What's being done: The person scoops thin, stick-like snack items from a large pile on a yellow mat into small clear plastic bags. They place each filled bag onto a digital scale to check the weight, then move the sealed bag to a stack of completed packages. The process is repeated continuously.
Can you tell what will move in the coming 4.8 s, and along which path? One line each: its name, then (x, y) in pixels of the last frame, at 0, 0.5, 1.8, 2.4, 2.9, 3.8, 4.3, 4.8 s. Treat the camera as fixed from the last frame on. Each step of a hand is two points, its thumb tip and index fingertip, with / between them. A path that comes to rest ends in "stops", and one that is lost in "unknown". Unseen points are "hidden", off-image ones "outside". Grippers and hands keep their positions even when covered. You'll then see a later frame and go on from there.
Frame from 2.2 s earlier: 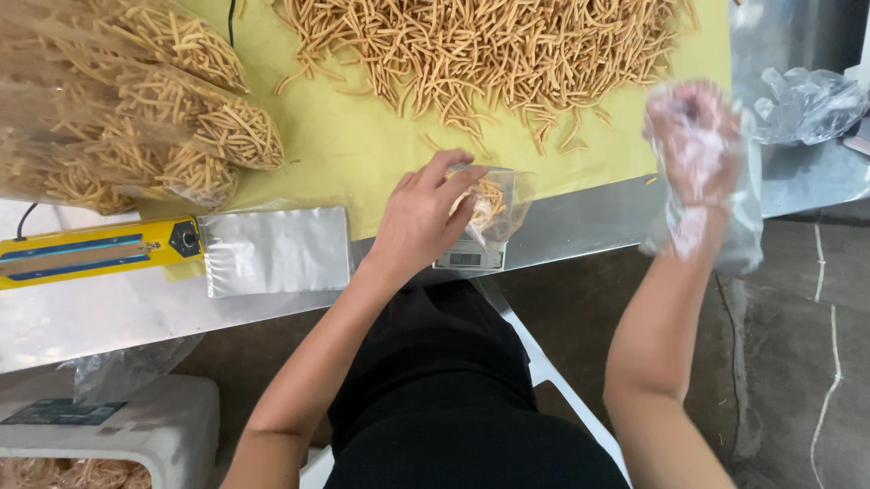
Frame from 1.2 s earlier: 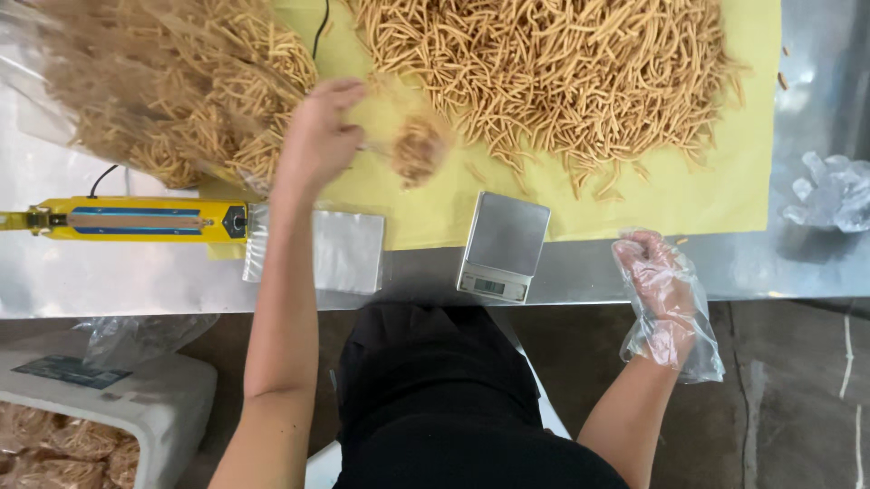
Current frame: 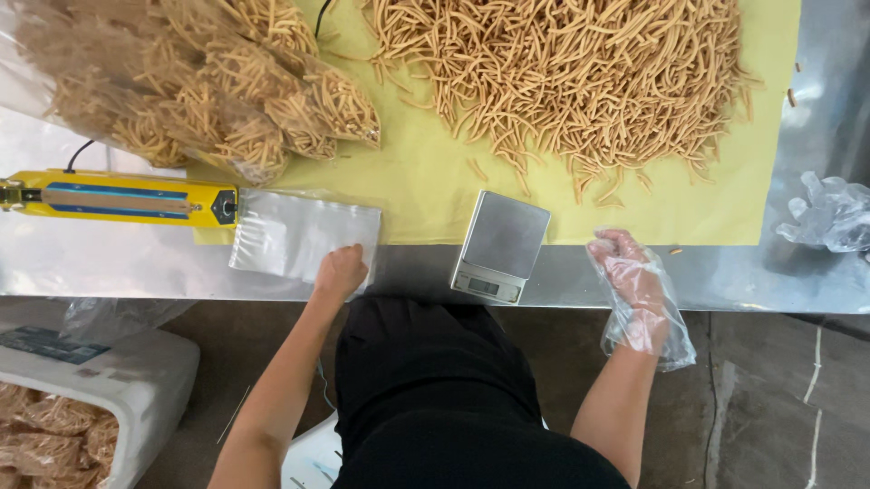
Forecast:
clear plastic snack bag: hidden hidden (383, 177) (511, 94) (504, 118) (555, 116) (573, 118) (550, 108)
handful of snack sticks: hidden hidden hidden (603, 151) (656, 116) hidden hidden hidden
left hand: (359, 259)/(357, 257) (366, 272)/(355, 262) (393, 207)/(395, 211) (528, 137)/(548, 101) (548, 136)/(567, 108) (546, 152)/(542, 84) (541, 148)/(572, 90) (551, 137)/(571, 85)
right hand: (591, 249)/(600, 237) (583, 249)/(591, 243) (659, 136)/(640, 137) (620, 133)/(602, 127) (674, 123)/(651, 103) (632, 204)/(630, 203) (585, 147)/(559, 146) (678, 103)/(644, 88)

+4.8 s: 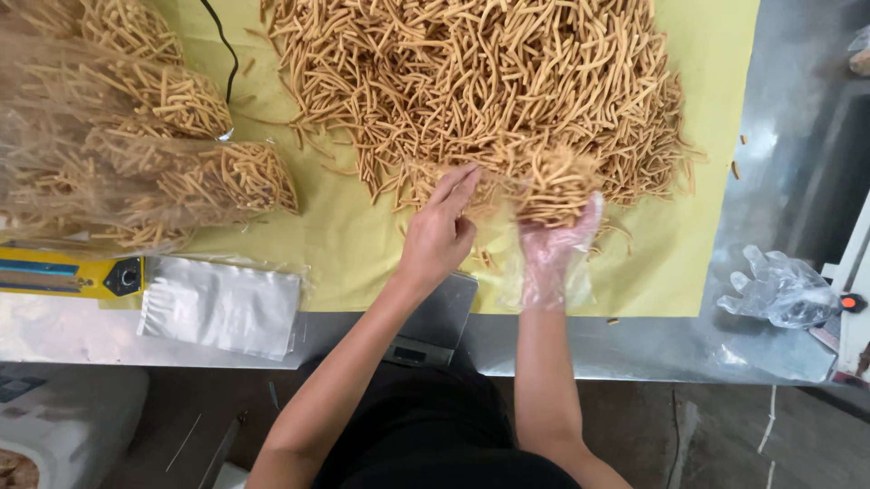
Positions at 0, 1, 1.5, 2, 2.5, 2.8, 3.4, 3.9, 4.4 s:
clear plastic snack bag: (455, 190) (438, 240) (425, 289) (431, 319) (427, 309) (441, 328) (434, 339) (445, 341) (452, 348)
small bunch of snack sticks: hidden hidden hidden hidden hidden hidden hidden (571, 244) (556, 308)
left hand: (458, 220)/(477, 168) (429, 266)/(432, 203) (427, 334)/(446, 290) (427, 352)/(443, 302) (427, 367)/(445, 313) (421, 383)/(449, 333) (424, 370)/(442, 324) (423, 374)/(441, 348) (432, 371)/(452, 348)
right hand: (597, 188)/(568, 163) (570, 220)/(570, 205) (595, 276)/(592, 263) (627, 305)/(627, 304) (614, 308)/(618, 312) (627, 259)/(654, 244) (568, 249)/(575, 227) (569, 251)/(576, 252) (573, 305)/(570, 298)

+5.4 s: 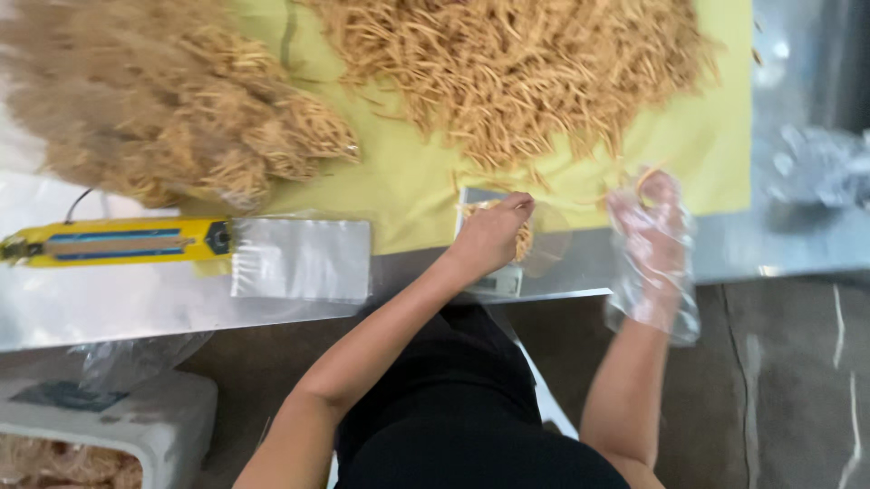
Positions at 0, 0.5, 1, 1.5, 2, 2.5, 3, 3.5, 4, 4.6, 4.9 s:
clear plastic snack bag: (519, 236) outside outside hidden hidden hidden hidden hidden hidden outside outside
clear plastic snack bag: hidden hidden hidden hidden hidden hidden (291, 249) (297, 229) (309, 148) (373, 48) (387, 28)
left hand: (511, 225)/(533, 203) outside outside (351, 269)/(336, 265) (330, 264)/(326, 258) (357, 281)/(341, 279) (290, 259)/(290, 253) (310, 237)/(307, 229) (325, 158)/(314, 141) (397, 104)/(406, 51) (416, 101)/(421, 53)
right hand: (623, 204)/(645, 183) (576, 181)/(592, 169) (533, 179)/(549, 164) (511, 193)/(522, 173) (611, 206)/(603, 203) (577, 130)/(564, 138) (501, 148)/(488, 144) (498, 136)/(493, 124) (514, 146)/(515, 135) (526, 115)/(502, 117) (519, 88)/(504, 86)

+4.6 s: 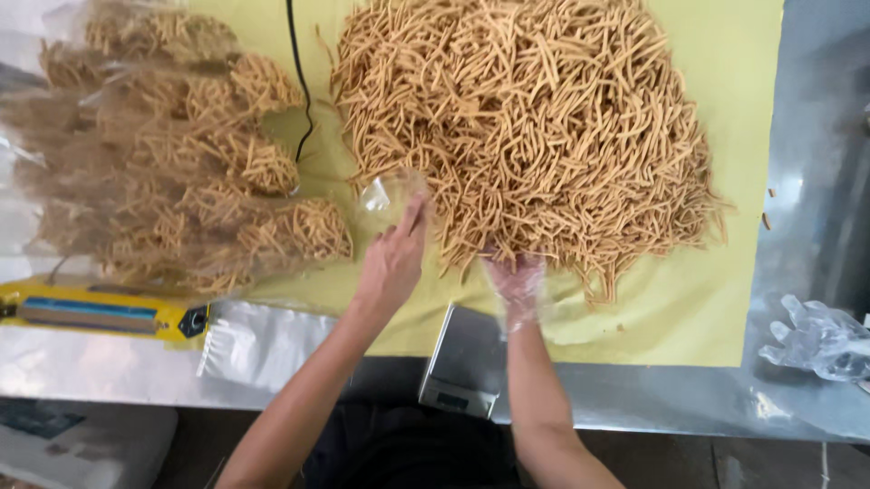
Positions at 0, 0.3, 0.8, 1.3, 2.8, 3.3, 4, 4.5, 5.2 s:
clear plastic snack bag: (391, 198) (407, 179) (397, 221) (434, 228) (452, 239) (435, 237) (450, 237) (446, 232) (419, 273)
handful of snack sticks: hidden (502, 227) (530, 233) (523, 226) hidden hidden hidden hidden hidden
handful of snack sticks: hidden hidden hidden hidden hidden hidden (548, 225) (507, 230) hidden
left hand: (405, 250)/(422, 204) (424, 246)/(436, 204) (437, 246)/(455, 217) (476, 251)/(466, 201) (458, 266)/(438, 201) (442, 260)/(423, 189) (444, 271)/(430, 206) (454, 267)/(443, 206) (417, 296)/(404, 236)
right hand: (529, 242)/(506, 237) (525, 217)/(512, 208) (545, 224)/(540, 208) (552, 238)/(559, 207) (514, 256)/(501, 205) (616, 286)/(591, 279) (579, 229)/(563, 206) (545, 233)/(530, 207) (543, 246)/(542, 223)

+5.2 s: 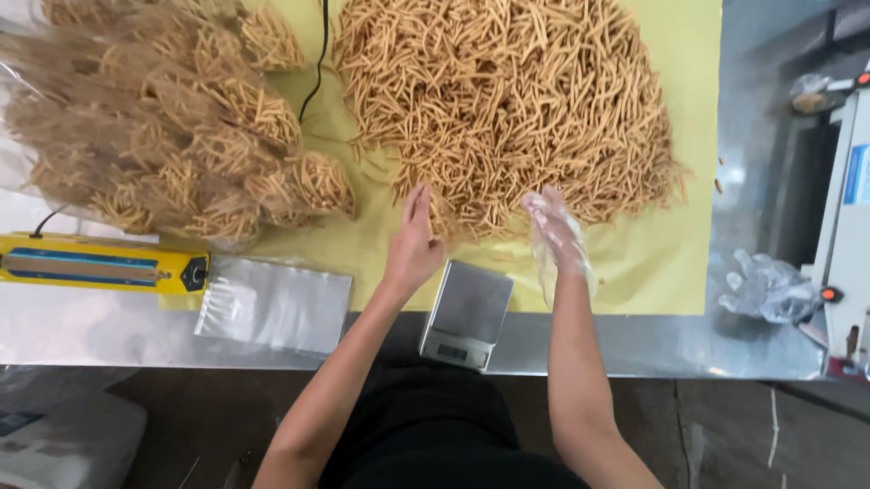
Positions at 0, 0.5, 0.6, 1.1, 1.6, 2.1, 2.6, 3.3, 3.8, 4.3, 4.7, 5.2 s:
clear plastic snack bag: (435, 217) (446, 273) (450, 279) (498, 312) (499, 309) (507, 307) (488, 317) (488, 317) (488, 317) (488, 317) (488, 317) (538, 322)
small bunch of snack sticks: hidden hidden hidden hidden hidden hidden hidden hidden hidden (502, 295) (556, 301) hidden
left hand: (436, 235)/(426, 174) (436, 287)/(445, 235) (449, 294)/(460, 245) (493, 328)/(519, 281) (483, 328)/(507, 278) (499, 330)/(513, 289) (427, 333)/(424, 299) (464, 329)/(478, 295) (445, 335)/(453, 305) (431, 329)/(437, 302) (450, 328)/(457, 300) (559, 330)/(556, 311)
right hand: (543, 201)/(541, 181) (551, 319)/(547, 312) (552, 323)/(549, 315) (554, 329)/(551, 314) (549, 327)/(551, 314) (551, 302)/(556, 290) (531, 237)/(530, 217) (550, 250)/(552, 244) (466, 311)/(462, 299) (550, 293)/(531, 281) (569, 313)/(567, 299) (682, 317)/(691, 314)

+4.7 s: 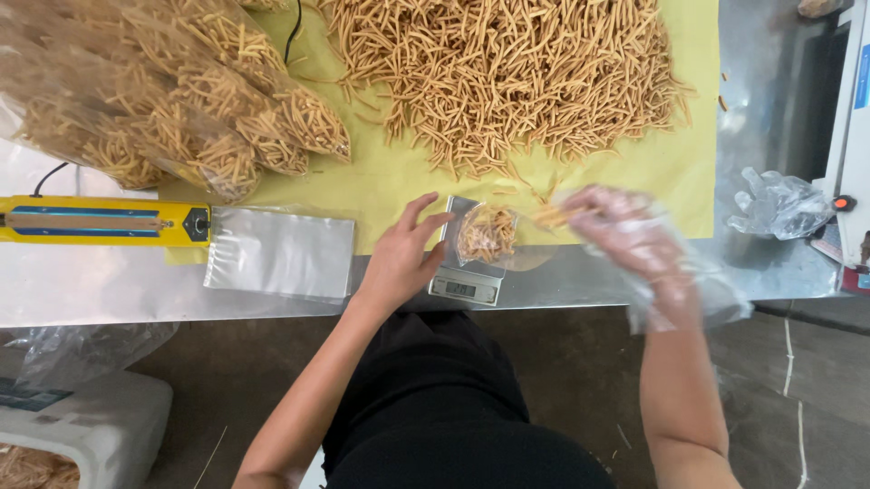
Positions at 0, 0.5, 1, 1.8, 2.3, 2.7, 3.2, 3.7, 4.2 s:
clear plastic snack bag: (487, 235) (535, 237) (514, 229) outside outside hidden hidden hidden hidden
clear plastic snack bag: hidden hidden hidden hidden hidden hidden (271, 247) (266, 251) (320, 180)
left hand: (444, 248)/(449, 217) (556, 238)/(553, 220) (510, 210)/(520, 203) outside outside (332, 262)/(317, 250) (325, 271)/(321, 267) (295, 259)/(289, 252) (337, 219)/(342, 215)
right hand: (566, 225)/(564, 213) (685, 214)/(695, 208) (669, 245)/(678, 242) (493, 172)/(497, 155) (482, 175)/(492, 167) (466, 179)/(471, 165) (517, 227)/(524, 216) (550, 207)/(541, 215) (503, 138)/(481, 141)

